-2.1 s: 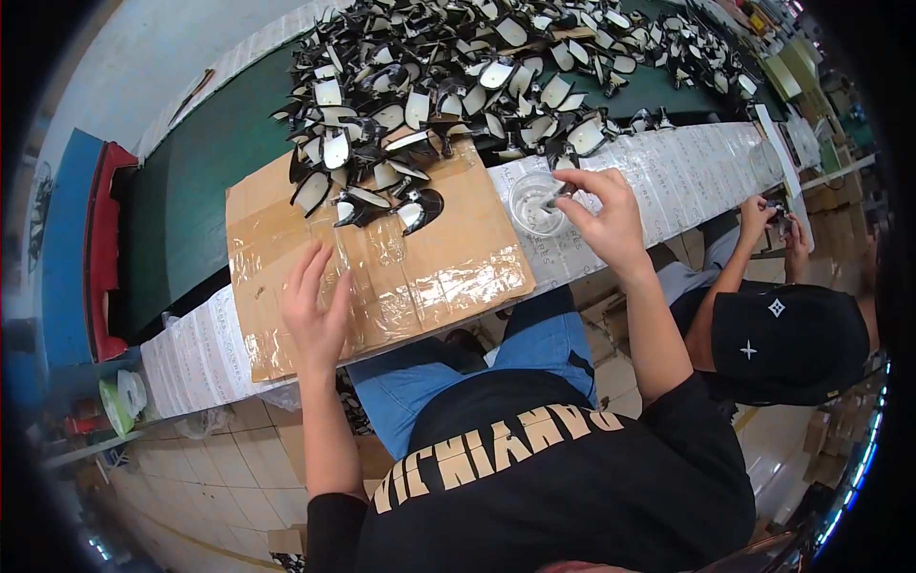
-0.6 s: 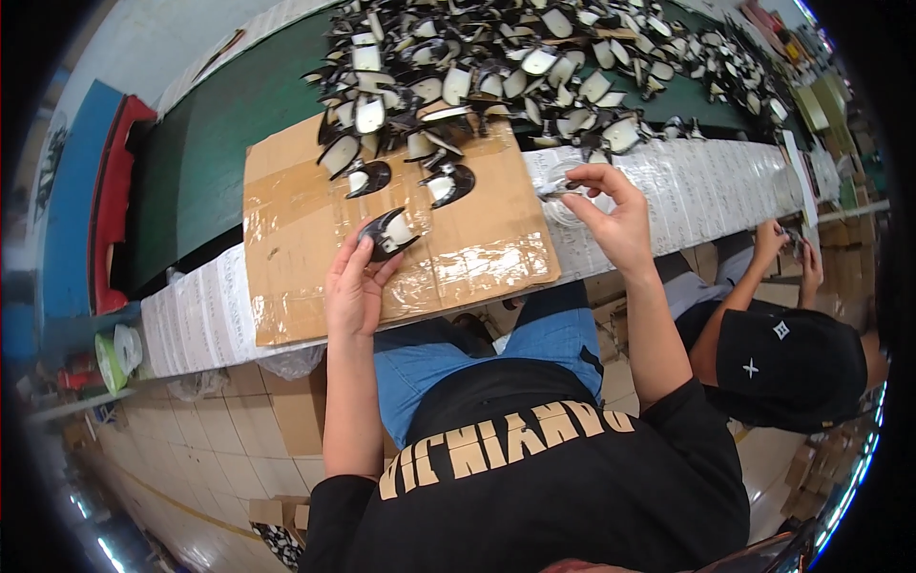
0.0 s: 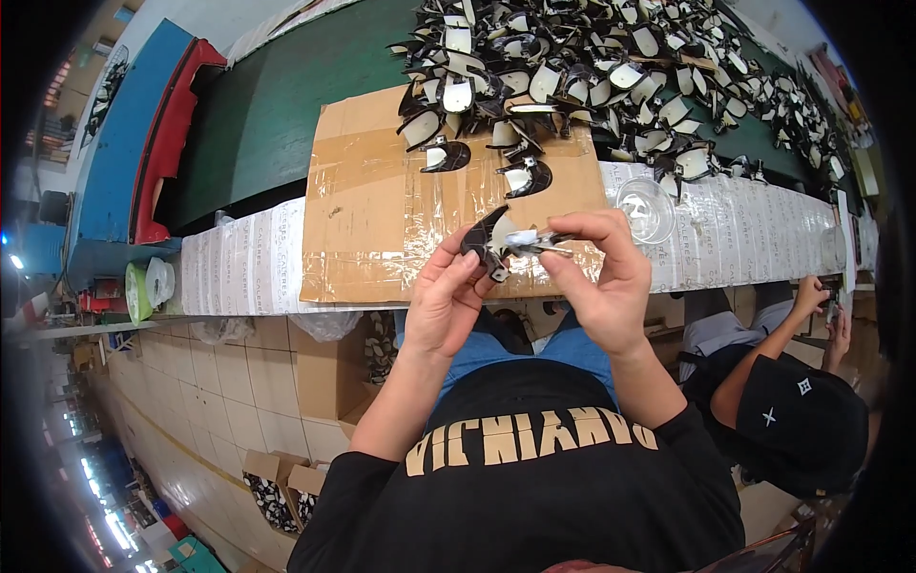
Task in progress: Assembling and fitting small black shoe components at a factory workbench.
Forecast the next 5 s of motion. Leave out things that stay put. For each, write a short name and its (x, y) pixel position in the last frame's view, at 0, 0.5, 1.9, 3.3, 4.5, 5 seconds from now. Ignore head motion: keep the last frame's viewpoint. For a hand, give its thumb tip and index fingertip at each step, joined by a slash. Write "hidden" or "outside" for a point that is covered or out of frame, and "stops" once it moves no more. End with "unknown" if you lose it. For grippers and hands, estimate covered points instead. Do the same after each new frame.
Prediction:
metal clip with cotton swab: (532, 241) (520, 271) (529, 252) (537, 245) (587, 221) (570, 245)
black shoe heel with white inside: (445, 158) (445, 158) (445, 158) (445, 158) (445, 158) (458, 176)
left hand: (467, 256)/(473, 225) (462, 263)/(466, 230) (467, 260)/(474, 232) (469, 264)/(478, 241) (362, 272)/(353, 259) (457, 191)/(447, 179)
right hand: (547, 259)/(557, 225) (536, 288)/(540, 251) (534, 265)/(544, 233) (542, 257)/(553, 227) (594, 224)/(603, 196) (577, 256)/(585, 226)

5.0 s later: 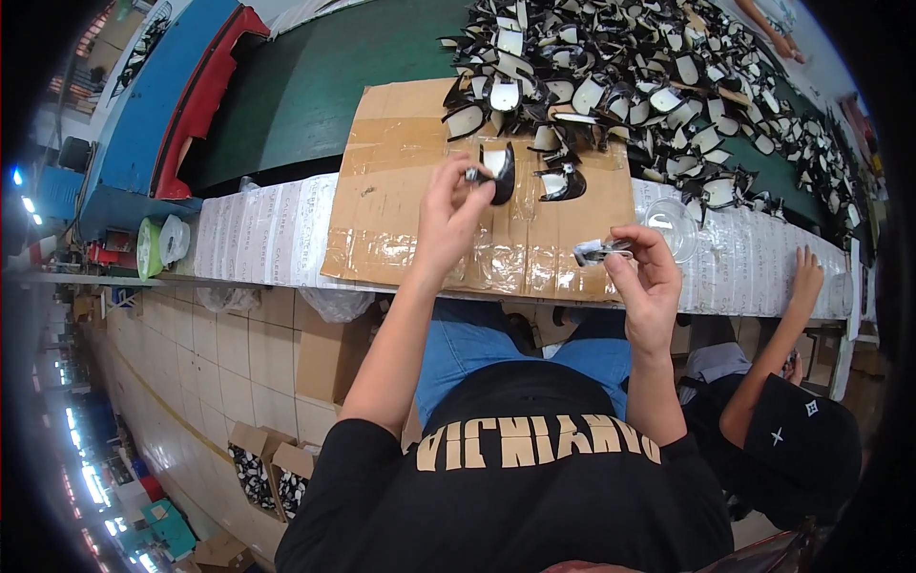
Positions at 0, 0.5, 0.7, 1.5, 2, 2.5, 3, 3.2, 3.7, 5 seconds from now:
metal clip with cotton swab: (597, 251) (524, 273) (523, 280) (539, 256) (546, 269) (558, 259) (581, 248) (589, 246) (611, 251) (539, 283)
black shoe heel with white inside: (492, 172) (499, 269) (505, 270) (510, 280) (507, 270) (507, 273) (403, 315) (355, 336) hidden hidden
black shoe heel with white inside: (561, 183) (561, 183) (561, 183) (561, 183) (561, 183) (561, 183) (561, 183) (561, 183) (560, 183) (517, 284)
left hand: (490, 187)/(481, 173) (501, 290)/(490, 238) (499, 290)/(494, 240) (509, 303)/(506, 250) (501, 299)/(495, 244) (500, 301)/(493, 246) (396, 338)/(391, 293) (351, 358)/(346, 323) (551, 202)/(531, 181) (523, 310)/(509, 225)
right hand: (603, 262)/(613, 234) (535, 290)/(541, 261) (534, 300)/(541, 269) (548, 275)/(557, 246) (551, 284)/(563, 253) (561, 272)/(572, 244) (586, 256)/(596, 230) (593, 254)/(602, 229) (618, 265)/(630, 238) (550, 303)/(557, 274)

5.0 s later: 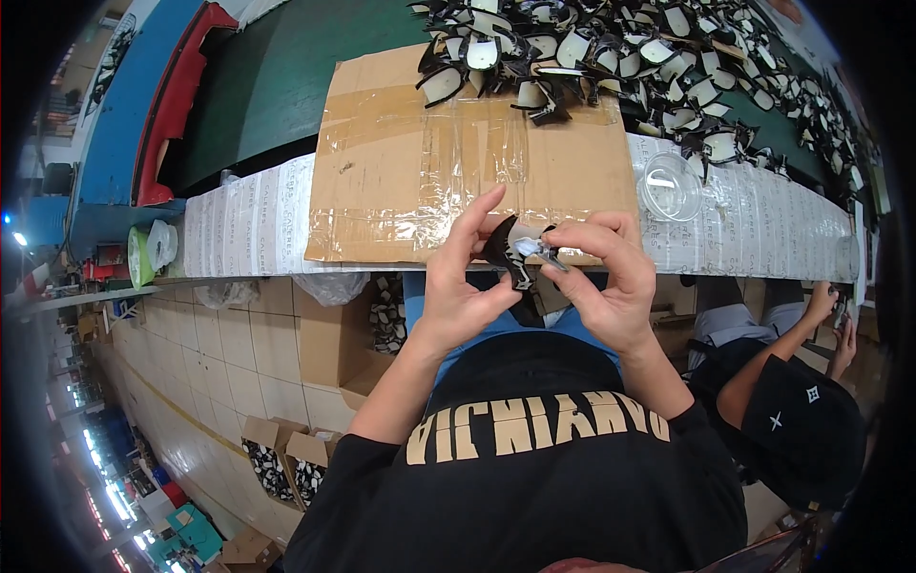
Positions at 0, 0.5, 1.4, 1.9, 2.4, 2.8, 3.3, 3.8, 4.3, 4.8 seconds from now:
metal clip with cotton swab: (535, 248) (542, 270) (544, 231) (572, 230) (535, 256) (567, 228) (574, 219) (641, 201) (670, 181) (669, 183)
black shoe heel with white inside: (441, 85) (441, 85) (441, 85) (441, 85) (441, 85) (441, 85) (441, 85) (436, 74) (422, 198) (460, 238)
left hand: (521, 278)/(499, 187) (514, 273)/(501, 191) (516, 287)/(513, 200) (511, 291)/(495, 200) (510, 292)/(495, 198) (506, 292)/(490, 202) (365, 348)/(356, 302) (463, 103)/(436, 70) (424, 205)/(423, 181) (463, 264)/(446, 197)
right hand: (549, 270)/(554, 237) (553, 285)/(556, 249) (552, 251)/(561, 219) (576, 243)/(587, 210) (544, 272)/(550, 239) (570, 241)/(578, 209) (579, 227)/(587, 199) (648, 216)/(661, 190) (671, 193)/(680, 172) (671, 192)/(678, 171)

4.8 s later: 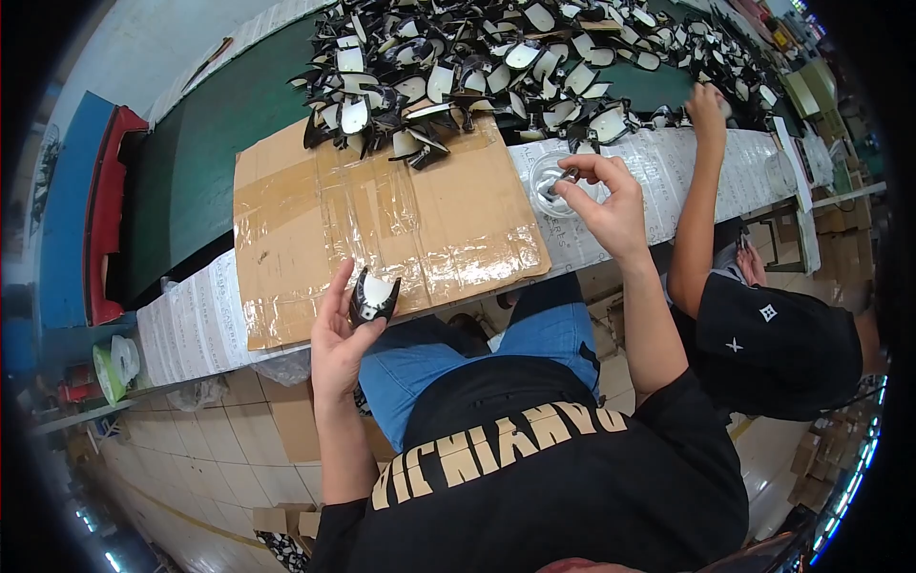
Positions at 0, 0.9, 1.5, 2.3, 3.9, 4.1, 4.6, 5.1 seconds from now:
metal clip with cotton swab: (560, 182) (450, 292) (450, 322) (437, 278) (459, 253) (454, 245) (423, 260) (422, 260)
black shoe heel with white inside: (374, 298) (420, 302) (417, 302) (429, 312) hidden hidden hidden hidden
left hand: (382, 322)/(353, 263) (435, 323)/(409, 279) (428, 326)/(404, 281) (439, 337)/(419, 280) (309, 412)/(291, 383) (341, 270)/(329, 241) (399, 156)/(381, 133) (373, 152)/(361, 136)
right hand: (563, 189)/(565, 167) (469, 305)/(463, 272) (466, 330)/(456, 294) (455, 292)/(450, 262) (476, 252)/(470, 224) (464, 245)/(456, 222) (429, 260)/(424, 241) (422, 263)/(418, 242)

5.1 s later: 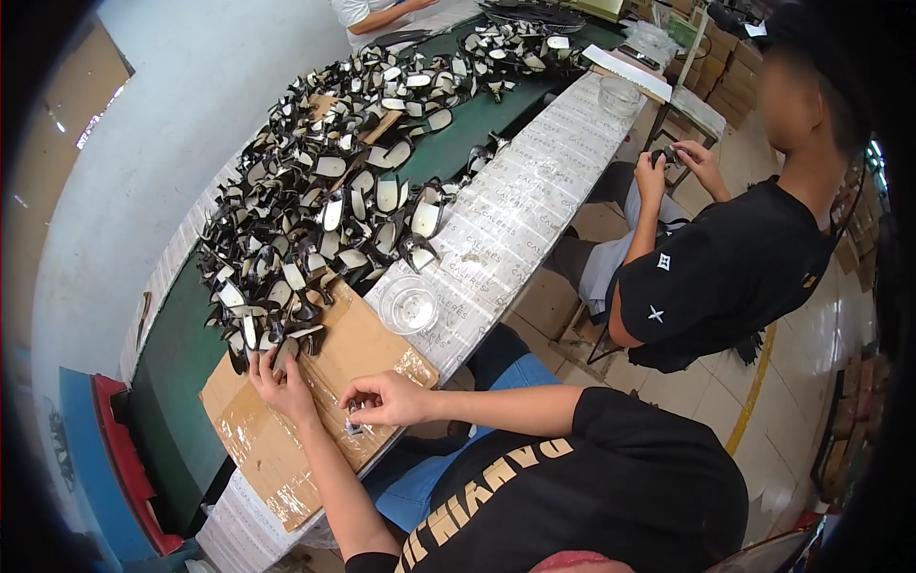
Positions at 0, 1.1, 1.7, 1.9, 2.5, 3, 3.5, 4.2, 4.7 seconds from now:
metal clip with cotton swab: (353, 420) (339, 401) (339, 402) (333, 408) (350, 440) (358, 443) (354, 444) (361, 429) (360, 431)
black shoe heel with white inside: (286, 351) (267, 444) (300, 459) (299, 456) (331, 456) (335, 459) (345, 463) (345, 457) (346, 455)
left hand: (287, 355)/(271, 348) (276, 461)/(249, 436) (296, 455)/(278, 446) (316, 466)/(300, 461) (365, 454)/(325, 433) (366, 457)/(327, 434) (378, 463)/(338, 434) stops
right hand: (354, 422)/(344, 408) (339, 402)/(337, 389) (340, 399)/(336, 387) (337, 408)/(330, 391) (370, 445)/(351, 430) (375, 444)/(356, 426) (371, 446)/(352, 430) (374, 432)/(361, 413) (374, 433)/(358, 418)

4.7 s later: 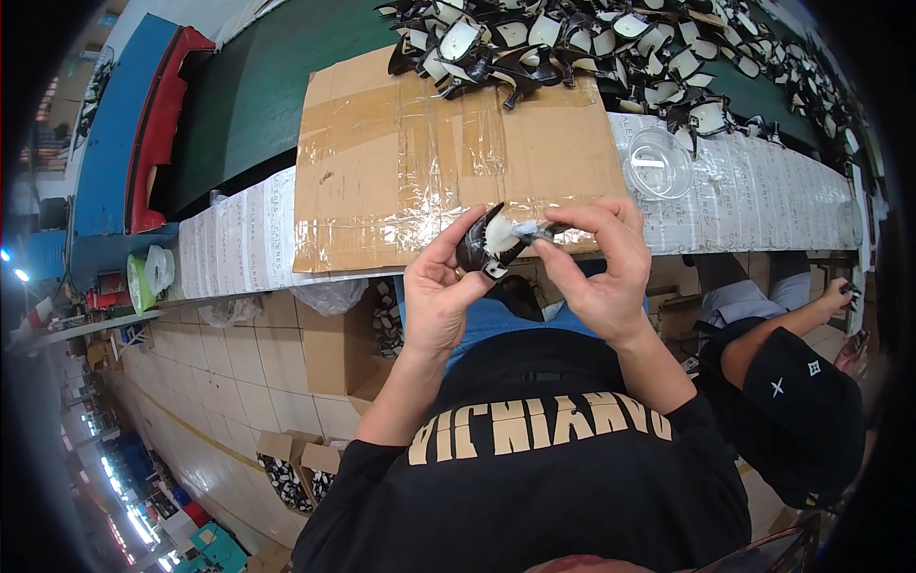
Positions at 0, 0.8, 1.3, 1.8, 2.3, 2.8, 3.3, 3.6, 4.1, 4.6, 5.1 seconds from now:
metal clip with cotton swab: (535, 231) (545, 205) (565, 211) (558, 210) (507, 246) (524, 271) (514, 242) (528, 226) (513, 257) (544, 216) (483, 267)
black shoe heel with white inside: hidden hidden (412, 130) (499, 233) (494, 249) (492, 251) (501, 257) (506, 259) (501, 252) (460, 272) (444, 283)
left hand: (494, 274)/(476, 209) (404, 190)/(398, 160) (398, 123)/(399, 117) (470, 237)/(499, 219) (467, 252)/(483, 226) (467, 256)/(475, 223) (480, 264)/(485, 231) (483, 266)/(487, 234) (473, 256)/(479, 227) (427, 278)/(442, 247) (415, 294)/(417, 266)
right hand: (544, 245)/(554, 216) (555, 219)/(565, 189) (574, 224)/(578, 191) (569, 222)/(573, 183) (524, 264)/(525, 233) (536, 289)/(536, 245) (527, 261)/(535, 229) (539, 244)/(551, 215) (527, 272)/(535, 241) (551, 234)/(560, 203) (494, 280)/(496, 244)

